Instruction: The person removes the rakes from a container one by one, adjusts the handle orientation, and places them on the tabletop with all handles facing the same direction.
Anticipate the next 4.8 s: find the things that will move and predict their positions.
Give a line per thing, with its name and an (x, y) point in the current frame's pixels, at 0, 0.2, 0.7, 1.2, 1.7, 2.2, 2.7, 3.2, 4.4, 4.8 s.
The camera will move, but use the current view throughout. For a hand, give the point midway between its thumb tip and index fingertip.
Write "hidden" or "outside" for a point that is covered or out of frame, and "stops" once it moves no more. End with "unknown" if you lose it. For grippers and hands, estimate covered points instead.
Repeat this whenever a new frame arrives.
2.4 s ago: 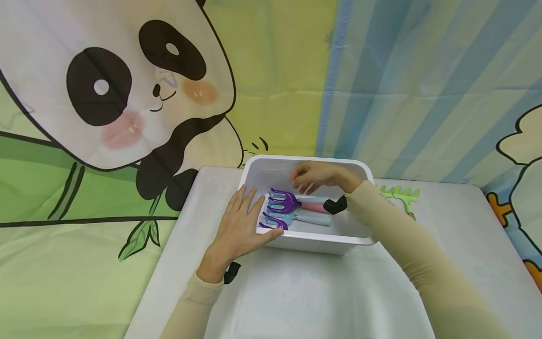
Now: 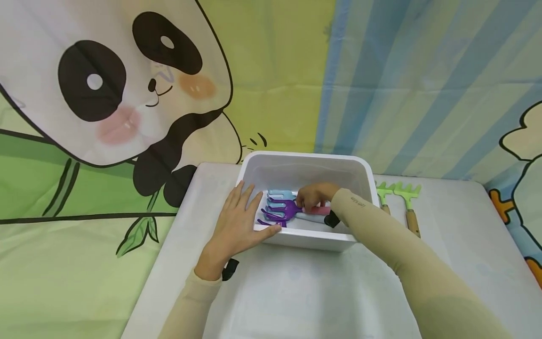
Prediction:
purple rake with pink handle: (300, 209) (301, 208) (302, 203) (305, 198) (313, 192) (321, 188) (338, 184) (356, 183) (399, 187) (413, 193)
right hand: (302, 212) (303, 210) (301, 207) (306, 201) (313, 196) (321, 191) (338, 190) (353, 187) (396, 192) (413, 196)

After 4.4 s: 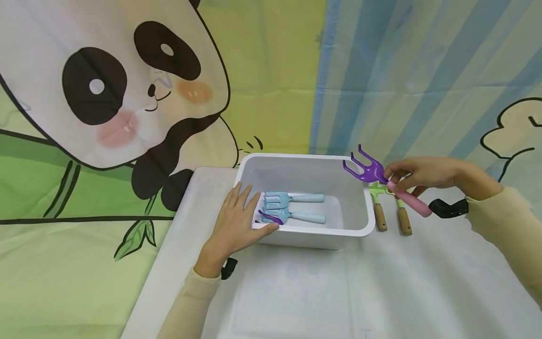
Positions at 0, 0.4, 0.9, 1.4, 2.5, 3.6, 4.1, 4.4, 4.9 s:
purple rake with pink handle: (389, 184) (402, 189) (415, 193) (425, 197) (435, 213) hidden hidden (428, 216) (428, 216)
right hand: (387, 188) (403, 192) (417, 196) (424, 199) (435, 216) unknown

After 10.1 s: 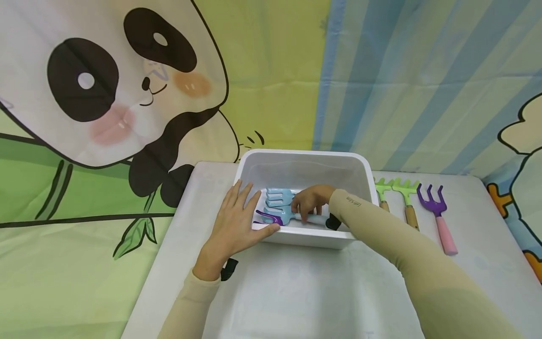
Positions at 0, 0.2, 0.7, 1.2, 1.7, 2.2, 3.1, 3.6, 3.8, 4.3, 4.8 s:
light blue rake: (295, 216) (295, 214) (292, 205) (291, 197) (292, 195) (299, 190) (312, 186) (330, 184) (339, 187) (368, 192) (396, 203)
right hand: (298, 220) (297, 218) (293, 210) (288, 202) (290, 200) (298, 195) (311, 191) (329, 191) (338, 192) (368, 199) (396, 209)

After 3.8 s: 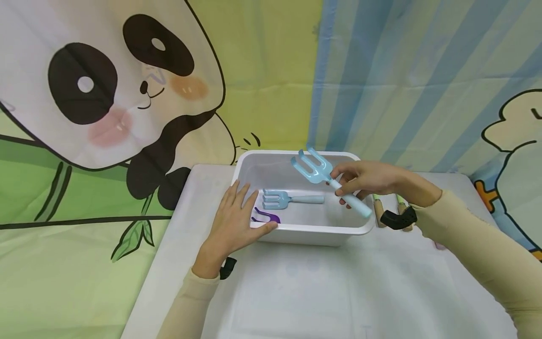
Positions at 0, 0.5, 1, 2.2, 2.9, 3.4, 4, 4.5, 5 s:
light blue rake: (334, 183) (361, 188) (387, 197) (401, 243) (397, 258) (396, 262) (394, 263) (393, 262) (388, 264)
right hand: (333, 189) (361, 195) (388, 204) (400, 248) (396, 265) stops

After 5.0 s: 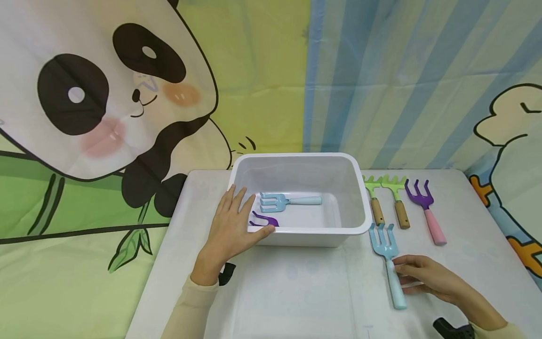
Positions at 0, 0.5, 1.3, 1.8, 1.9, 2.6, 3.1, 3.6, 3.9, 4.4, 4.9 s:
right hand: (395, 268) (403, 252) (379, 192) (338, 179) (329, 177) (284, 189) (280, 202) (286, 219) (287, 225) (287, 236) (288, 238)

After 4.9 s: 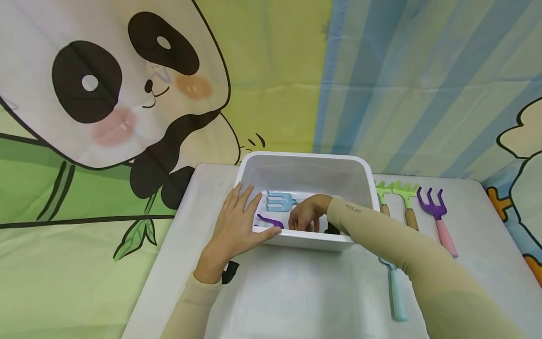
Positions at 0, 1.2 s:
right hand: (294, 240) (296, 226)

